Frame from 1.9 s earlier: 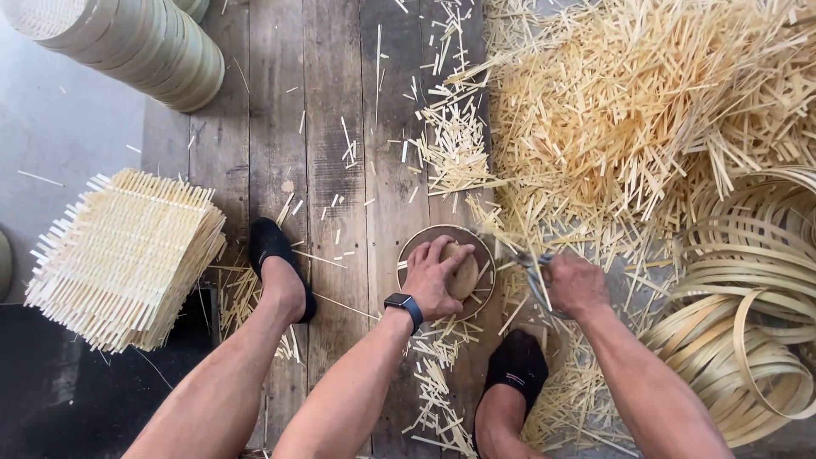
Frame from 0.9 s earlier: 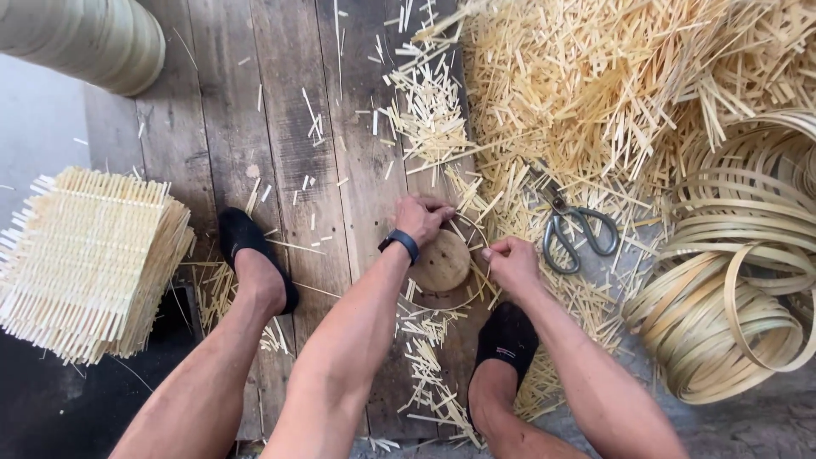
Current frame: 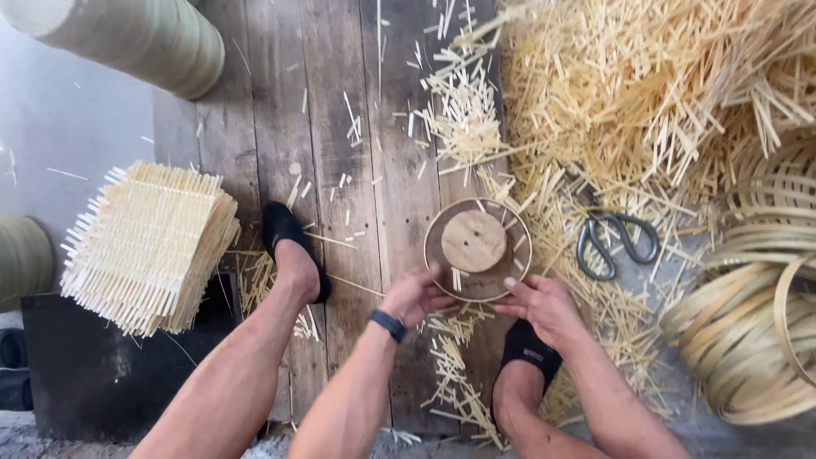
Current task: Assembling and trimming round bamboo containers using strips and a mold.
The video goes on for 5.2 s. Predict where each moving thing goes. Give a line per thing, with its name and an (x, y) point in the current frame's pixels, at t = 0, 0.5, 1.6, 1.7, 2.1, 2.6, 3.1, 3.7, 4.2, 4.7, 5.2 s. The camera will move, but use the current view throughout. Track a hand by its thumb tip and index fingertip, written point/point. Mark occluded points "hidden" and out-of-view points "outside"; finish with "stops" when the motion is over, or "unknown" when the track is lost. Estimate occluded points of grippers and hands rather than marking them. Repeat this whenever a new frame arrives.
round wooden mold: (477, 249) (468, 248) (548, 260) (551, 272) (489, 283) (464, 280) (451, 251) hidden hidden hidden hidden
round woven bamboo tray: (478, 250) (463, 251) (412, 295) (399, 243) outside outside hidden hidden hidden hidden hidden
woven bamboo mat: (138, 246) (138, 246) (138, 246) (138, 246) (138, 246) (138, 246) (148, 184) (451, 256) (440, 253) stops
bamboo strip hoop: (797, 319) (797, 319) (797, 319) (797, 319) (797, 319) (797, 319) (797, 319) (797, 319) (797, 319) outside (567, 260)
left hand: (437, 266)/(445, 266) (431, 267)/(433, 269) (386, 283)/(389, 289) (373, 249)/(376, 246) (460, 267)/(463, 272) (233, 249)/(207, 233) (159, 216)/(161, 213) (408, 264)/(378, 240) (395, 257)/(386, 247) (370, 227)/(337, 220) (491, 228)/(508, 223)
right hand: (514, 278)/(509, 280) (506, 271)/(525, 258) (572, 275)/(551, 260) (576, 277)/(552, 265) (530, 280)/(501, 268) (496, 292)/(489, 295) (485, 261)/(494, 259) (498, 261)/(500, 252) (487, 262)/(496, 251) (799, 345)/outside (505, 328)/(513, 301)

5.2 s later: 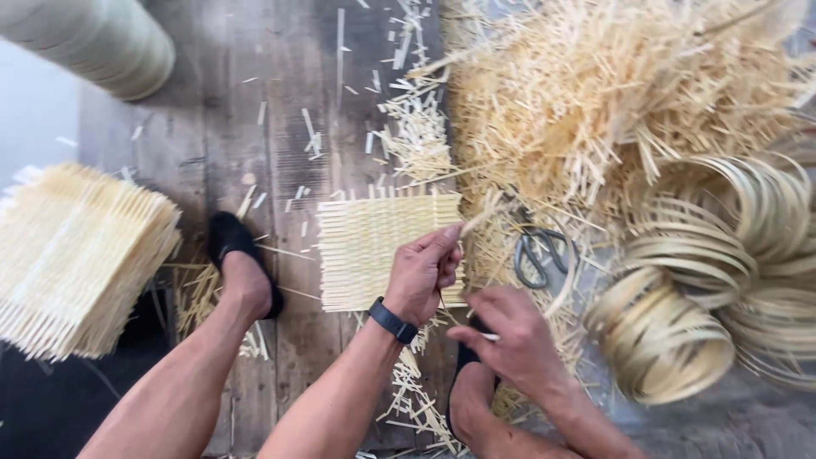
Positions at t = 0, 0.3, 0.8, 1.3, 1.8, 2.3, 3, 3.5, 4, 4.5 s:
woven bamboo mat: (386, 250) (386, 250) (386, 250) (386, 250) (386, 250) (386, 250) (386, 250) (386, 250) (402, 265) (399, 264)
bamboo strip hoop: (516, 261) (468, 337) (472, 361) (437, 279) (396, 255) (399, 269) (402, 268) stops
left hand: (446, 233)/(460, 228) (434, 254)/(451, 274) (410, 238)/(429, 293) (366, 220)/(382, 241) (331, 237)/(343, 234) (349, 259)/(348, 256) (358, 259)/(353, 255) (357, 258)/(351, 252) (400, 224)/(402, 210) (396, 221)/(400, 214)
right hand: (460, 325)/(468, 299) (460, 283)/(458, 270) (445, 299)/(432, 287) (514, 232)/(493, 246) (453, 249)/(461, 234) (449, 258)/(455, 252) (451, 260)/(458, 254) (454, 258)/(462, 251) (408, 310)/(413, 310) (412, 306)/(416, 298)

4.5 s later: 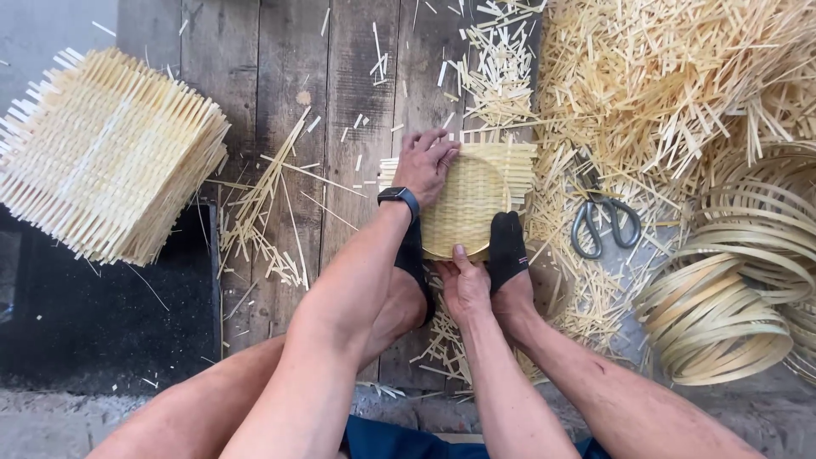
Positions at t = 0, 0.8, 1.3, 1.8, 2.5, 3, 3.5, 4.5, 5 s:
metal scissors: (598, 208) (598, 208) (598, 208) (598, 208) (598, 208) (598, 208) (593, 180) (561, 192) (569, 187)
round wooden mold: hidden hidden hidden hidden hidden hidden (468, 164) (495, 188) (495, 192)
woven bamboo mat: (462, 199) (467, 199) (461, 179) (472, 186) (468, 198) (518, 186) (506, 166) (536, 186) (533, 190)
left hand: (455, 152)/(457, 145) (459, 148)/(464, 142) (454, 141)/(453, 145) (449, 139)/(439, 134) (417, 167)/(404, 164) (475, 196)/(492, 166) (491, 174)/(441, 127) (504, 214)/(509, 149) (493, 224)/(522, 162)
right hand: (458, 247)/(458, 239) (435, 253)/(443, 251) (476, 145)/(475, 133) (478, 120)/(471, 127) (463, 128)/(472, 135) (669, 244)/(666, 247) (586, 217)/(610, 194) (574, 203)/(589, 198) (574, 195)/(594, 187)

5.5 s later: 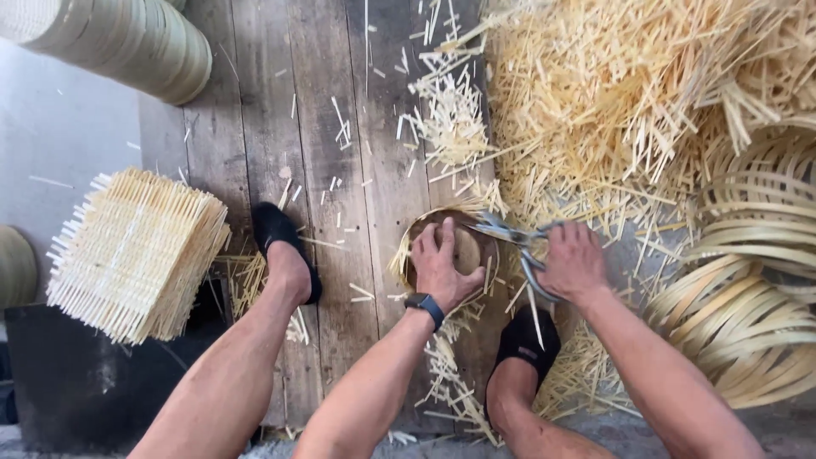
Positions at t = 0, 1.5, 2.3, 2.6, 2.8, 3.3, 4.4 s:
metal scissors: (523, 242) (525, 239) (516, 240) (522, 238) (527, 245) (537, 240) (588, 241)
round wooden mold: (450, 256) (460, 257) (457, 261) (453, 254) (451, 256) (450, 254) (463, 277)
woven bamboo mat: (446, 256) (456, 254) (457, 257) (453, 251) (450, 256) (448, 253) (467, 274)
left hand: (481, 274)/(451, 220) (486, 285)/(449, 225) (478, 290)/(462, 229) (477, 282)/(450, 224) (470, 286)/(456, 225) (455, 296)/(469, 239) (483, 230)/(473, 224)
right hand: (530, 255)/(555, 238) (540, 252)/(563, 243) (534, 257)/(553, 243) (531, 252)/(552, 236) (542, 252)/(560, 245) (541, 258)/(567, 259) (501, 262)/(505, 262)

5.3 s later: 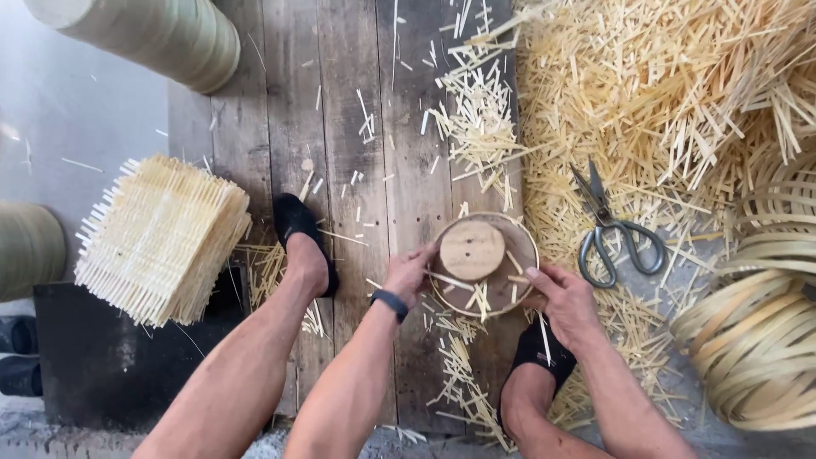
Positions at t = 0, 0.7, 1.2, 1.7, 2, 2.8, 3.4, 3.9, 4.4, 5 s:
round wooden mold: (479, 261) (476, 258) (511, 274) (537, 284) (492, 289) (493, 268) hidden hidden hidden hidden
woven bamboo mat: (482, 264) (468, 250) (455, 248) (364, 136) outside outside hidden hidden hidden hidden
woven bamboo mat: (153, 237) (153, 237) (153, 237) (153, 237) (153, 237) (149, 251) (441, 269) (459, 266) (465, 266) (457, 253)
woven bamboo mat: hidden hidden hidden hidden hidden hidden (311, 201) (325, 186) stops
left hand: (436, 253)/(437, 259) (444, 267)/(440, 264) (419, 229)/(427, 222) (356, 224)/(368, 225) (467, 271)/(468, 281) (164, 255)/(165, 256) (442, 334)/(455, 313) (405, 271)/(393, 260) (406, 270)/(384, 262) (443, 302)/(445, 305)
right hand: (528, 272)/(525, 267) (505, 282)/(531, 259) (531, 277)/(526, 254) (559, 296)/(545, 273) (529, 285)/(513, 264) (520, 298)/(517, 301) (529, 272)/(520, 264) (513, 276)/(515, 266) (513, 279)/(517, 270) (505, 266)/(512, 262)

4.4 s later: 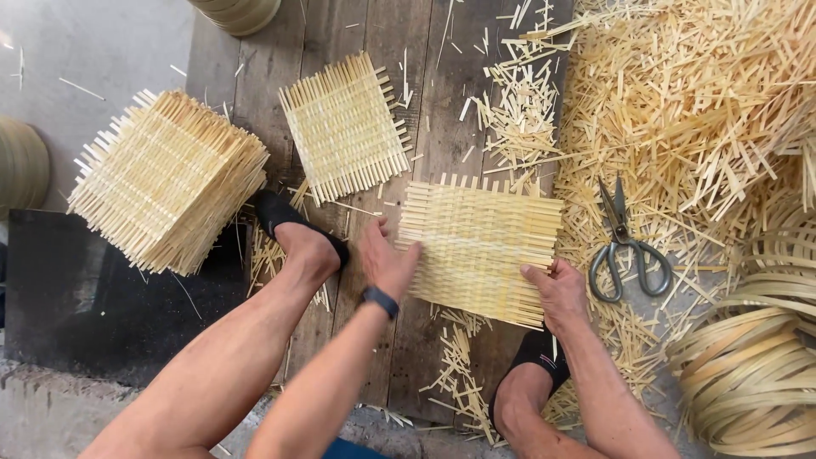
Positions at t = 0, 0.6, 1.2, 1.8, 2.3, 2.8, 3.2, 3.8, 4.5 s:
bamboo strip hoop: hidden hidden hidden outside (532, 386) (514, 280) (504, 288) (479, 253) (478, 253)
left hand: (418, 245)/(396, 233) (446, 283)/(447, 286) (467, 292)/(468, 295) (518, 314)/(515, 314) (529, 235)/(519, 303) (436, 213)/(453, 233) (436, 210)/(424, 237) (429, 241)/(424, 229) (430, 250)/(422, 242)
right hand: (522, 270)/(527, 262) (516, 256)/(521, 254) outside outside (532, 319)/(520, 311) (613, 258)/(582, 258) (568, 233)/(550, 260) (532, 262)/(538, 257) (533, 254)/(539, 248)

